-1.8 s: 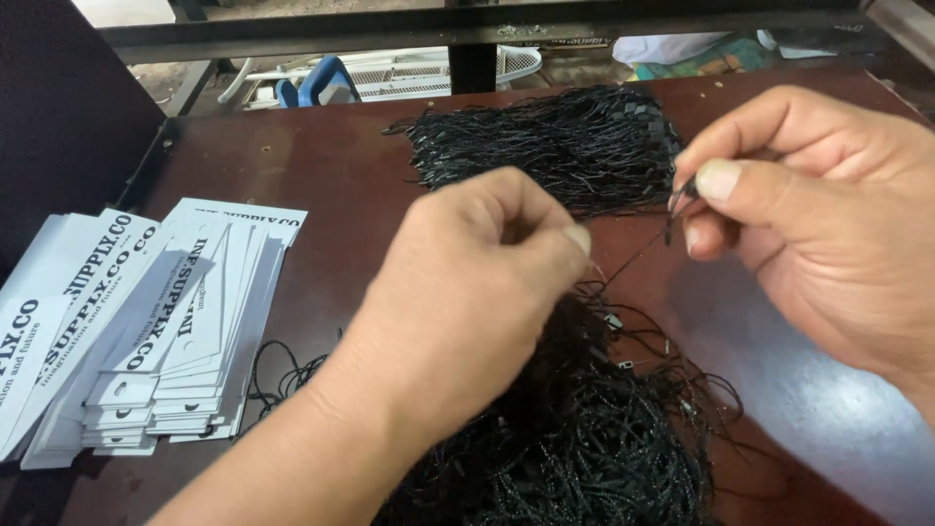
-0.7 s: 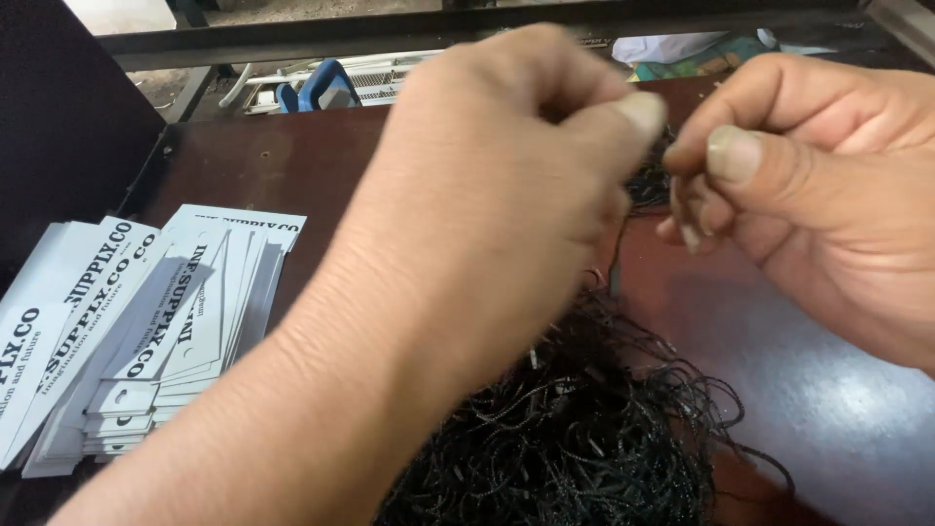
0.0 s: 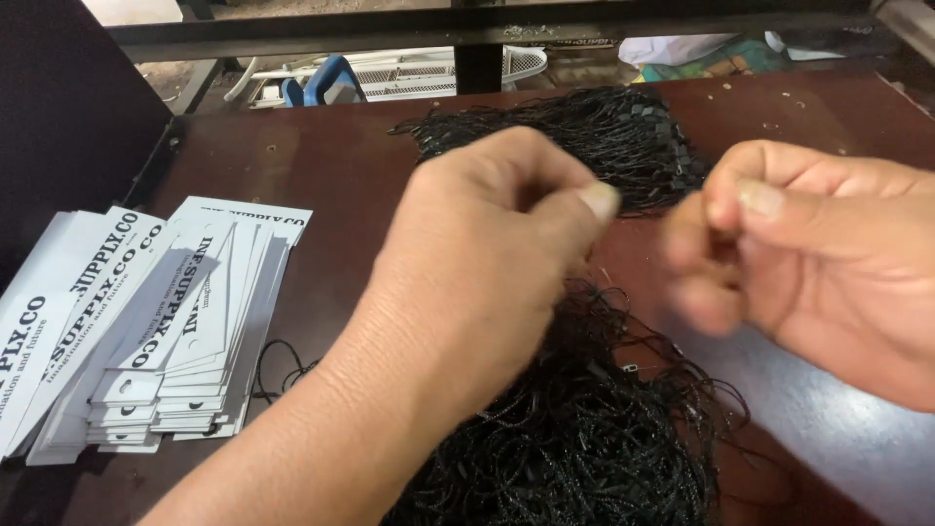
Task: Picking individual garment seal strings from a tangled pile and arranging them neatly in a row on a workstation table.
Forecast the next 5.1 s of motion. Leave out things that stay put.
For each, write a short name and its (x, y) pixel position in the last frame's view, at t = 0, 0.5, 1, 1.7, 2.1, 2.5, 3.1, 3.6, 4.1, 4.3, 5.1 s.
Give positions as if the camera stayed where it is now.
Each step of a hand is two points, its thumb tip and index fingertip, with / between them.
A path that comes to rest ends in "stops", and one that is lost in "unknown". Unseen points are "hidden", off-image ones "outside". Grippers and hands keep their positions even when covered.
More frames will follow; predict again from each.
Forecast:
black seal string: (650, 216) (647, 223) (685, 240) (580, 215) (571, 143) (565, 143) hidden hidden hidden hidden hidden
black seal string: hidden hidden hidden hidden hidden hidden hidden (592, 302) (623, 268) (640, 240) (613, 259)
left hand: (606, 193)/(592, 226) (600, 201)/(583, 241) (606, 316)/(609, 313) (429, 215)/(448, 230) (427, 149)/(434, 158) (437, 153)/(440, 162) (456, 162)/(478, 167) (538, 279)/(528, 293) (566, 240)/(555, 241) (657, 243)/(634, 266) (603, 240)/(586, 264)
right hand: (733, 201)/(721, 228) (699, 234)/(692, 250) (775, 164)/(740, 165) (732, 176)/(730, 172) (706, 122)/(713, 120) (688, 126)/(691, 124) (699, 169)/(685, 153) (620, 293)/(610, 300) (648, 265)/(648, 228) (627, 255)/(635, 191) (616, 265)/(618, 247)

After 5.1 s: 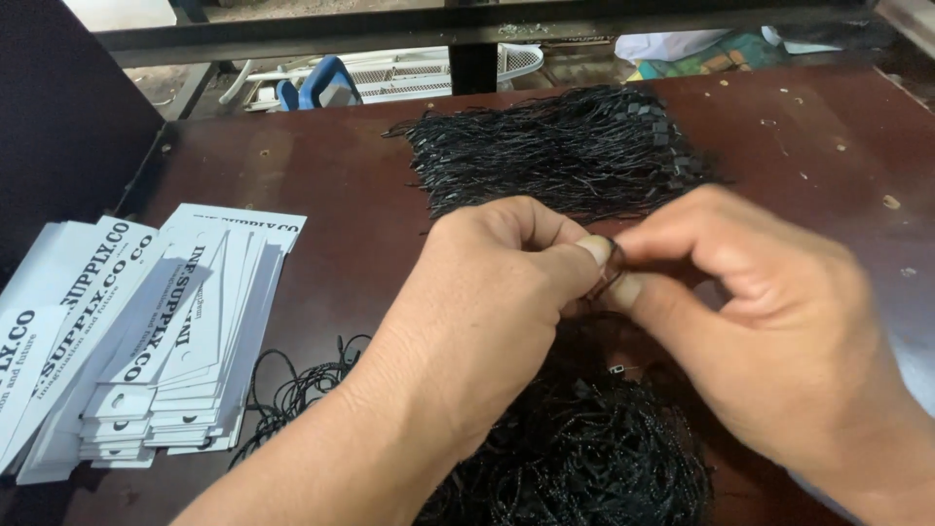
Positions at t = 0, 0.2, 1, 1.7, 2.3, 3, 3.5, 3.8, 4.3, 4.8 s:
black seal string: (609, 269) (602, 281) (609, 272) (613, 284) (615, 273) (605, 281) (628, 269) (639, 274) (622, 298) (617, 274)
left hand: (599, 250)/(582, 275) (593, 254)/(584, 276) (598, 269)/(587, 289) (607, 287)/(603, 308) (591, 267)/(586, 305) (578, 263)/(571, 313) (596, 242)/(582, 223) (656, 292)/(641, 278) (606, 257)/(599, 285) (615, 234)/(609, 268)
right hand: (613, 275)/(614, 256) (616, 291)/(637, 257) (596, 290)/(602, 268) (599, 301)/(601, 272) (630, 279)/(627, 295) (623, 273)/(609, 270) (638, 267)/(631, 242) (644, 262)/(658, 269) (645, 325)/(619, 329) (615, 265)/(621, 256)

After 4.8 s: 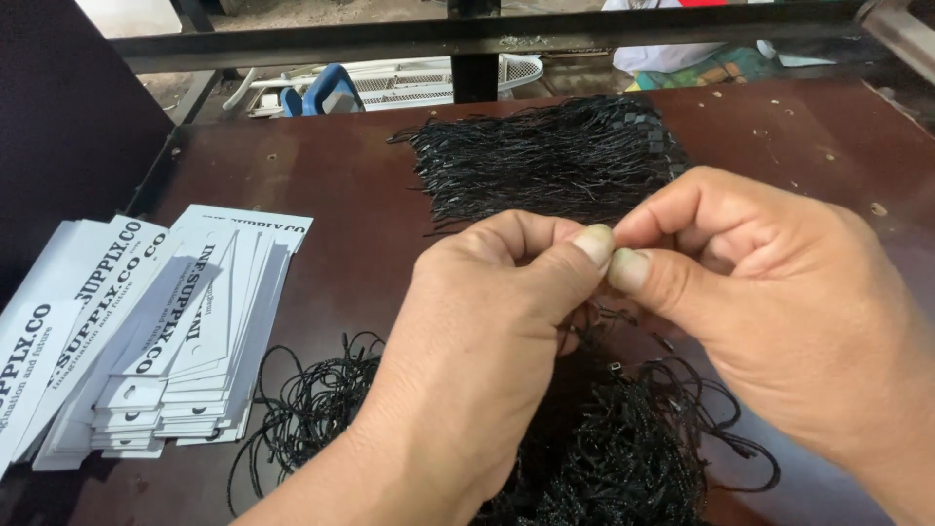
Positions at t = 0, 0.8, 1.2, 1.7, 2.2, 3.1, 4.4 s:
black seal string: (608, 272) (621, 269) (630, 261) (624, 266) (633, 252) (645, 266) (615, 227)
left hand: (605, 233)/(599, 266) (578, 268)/(585, 282) (627, 266)/(631, 282) (553, 244)/(548, 296) (636, 274)/(628, 261) (662, 276)/(649, 272) (511, 258)/(519, 280)
right hand: (606, 264)/(611, 255) (654, 238)/(662, 258) (627, 258)/(639, 236) (675, 229)/(656, 218) (637, 227)/(627, 254) (657, 237)/(673, 292) (738, 182)/(732, 196)

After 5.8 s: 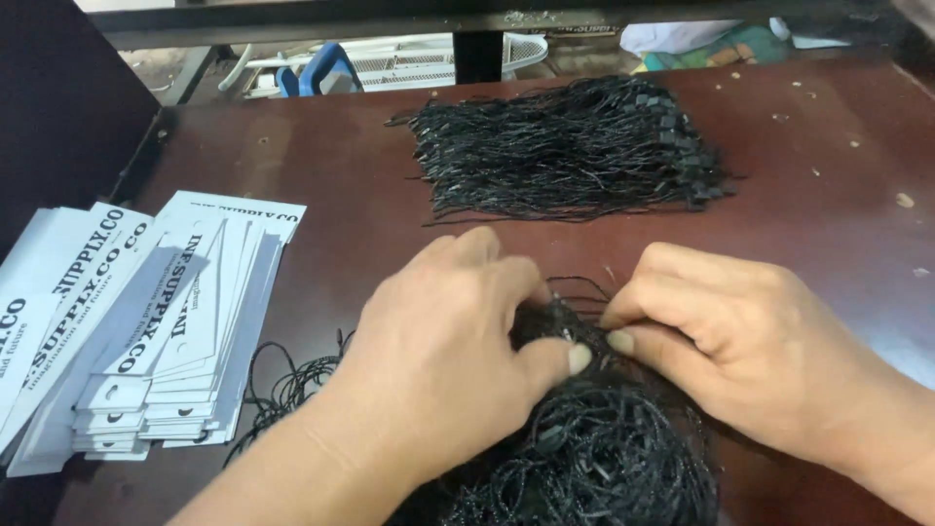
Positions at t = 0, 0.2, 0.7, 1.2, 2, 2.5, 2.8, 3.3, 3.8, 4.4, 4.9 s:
black seal string: (596, 327) (598, 306) (643, 292) (672, 222) (672, 217) (579, 200) (575, 156) (567, 157) hidden hidden hidden
black seal string: hidden hidden hidden hidden hidden hidden hidden hidden hidden (611, 307) (678, 308)
left hand: (581, 353)/(530, 324) (529, 297)/(509, 302) (582, 270)/(538, 209) (614, 234)/(609, 276) (619, 221)/(623, 233) (425, 230)/(432, 256) (435, 161)/(413, 186) (431, 161)/(426, 180) (463, 198)/(480, 210) (542, 295)/(521, 300) (536, 355)/(556, 346)
right hand: (617, 329)/(616, 339) (627, 323)/(618, 311) (687, 281)/(677, 265) (722, 169)/(714, 155) (750, 223)/(727, 224) (739, 165)/(723, 164) (732, 135)/(725, 145) (700, 141)/(694, 143) (646, 259)/(631, 247) (645, 296)/(658, 325) (707, 253)/(705, 231)

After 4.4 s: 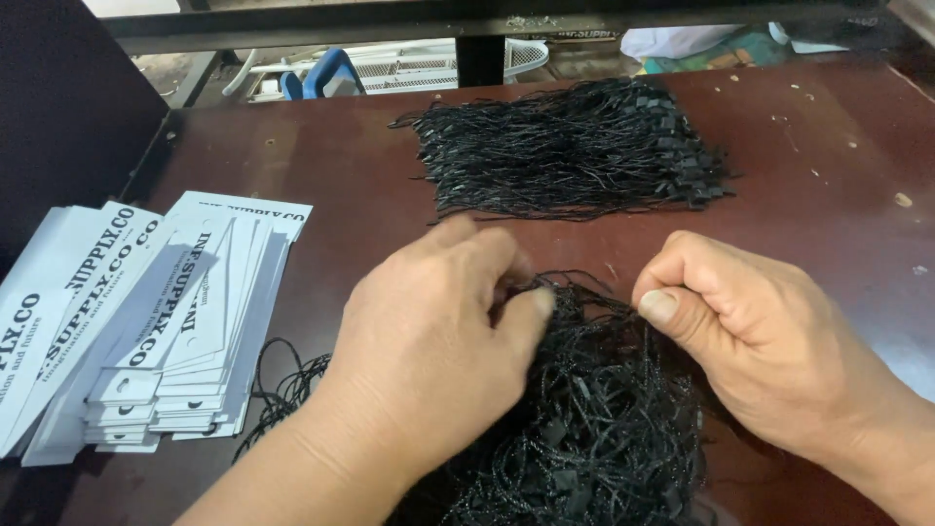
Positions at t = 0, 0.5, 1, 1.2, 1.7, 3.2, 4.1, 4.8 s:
black seal string: (611, 304) (676, 305) (670, 265) (703, 217) (685, 254) (570, 161) hidden hidden
tangled pile of black strings: (541, 424) (541, 424) (541, 424) (541, 424) (541, 424) (541, 424) (552, 416) (563, 390)
left hand: (542, 291)/(522, 296) (537, 349)/(556, 341) (723, 294)/(708, 257) (669, 252)/(661, 287) (623, 314)/(625, 311) (430, 174)/(443, 186) (543, 357)/(548, 314) (545, 398)/(503, 376)
right hand: (643, 292)/(657, 322) (705, 250)/(702, 228) (664, 231)/(684, 220) (733, 176)/(755, 177) (770, 185)/(776, 193) (706, 139)/(706, 143) (638, 312)/(613, 280) (643, 311)/(590, 277)

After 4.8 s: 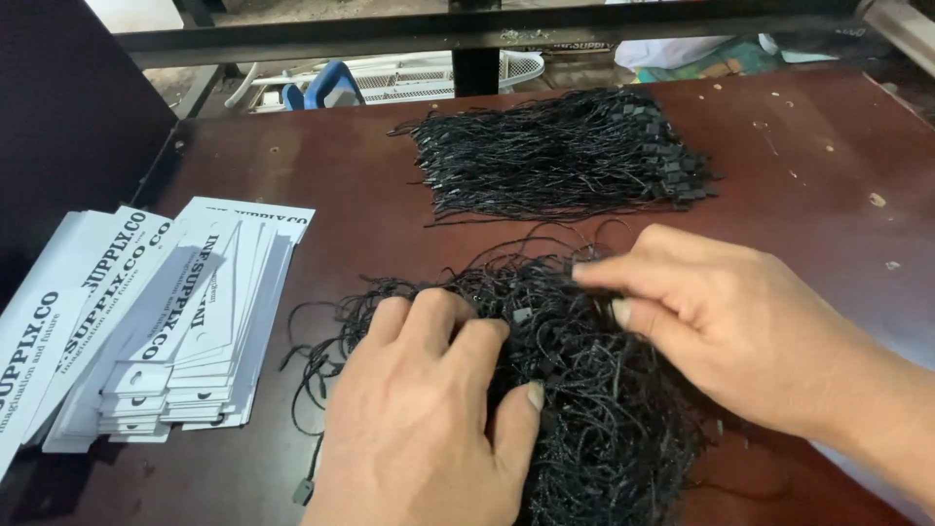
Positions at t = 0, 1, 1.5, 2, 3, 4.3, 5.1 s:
black seal string: hidden (592, 289) (642, 285) (668, 284) (671, 246) (710, 223) (667, 231)
tangled pile of black strings: (548, 377) (511, 370) (534, 361) (511, 364) (434, 343) stops
left hand: (532, 385)/(493, 365) (482, 386)/(488, 310) (575, 396)/(528, 322) (474, 352)/(496, 321) (642, 263)/(639, 307) (608, 270)/(572, 206) (525, 297)/(483, 340)
right hand: (625, 305)/(576, 274) (627, 286)/(621, 288) (667, 285)/(657, 275) (721, 256)/(702, 257) (692, 212)/(709, 220) (734, 209)/(724, 189) (708, 212)/(701, 196)

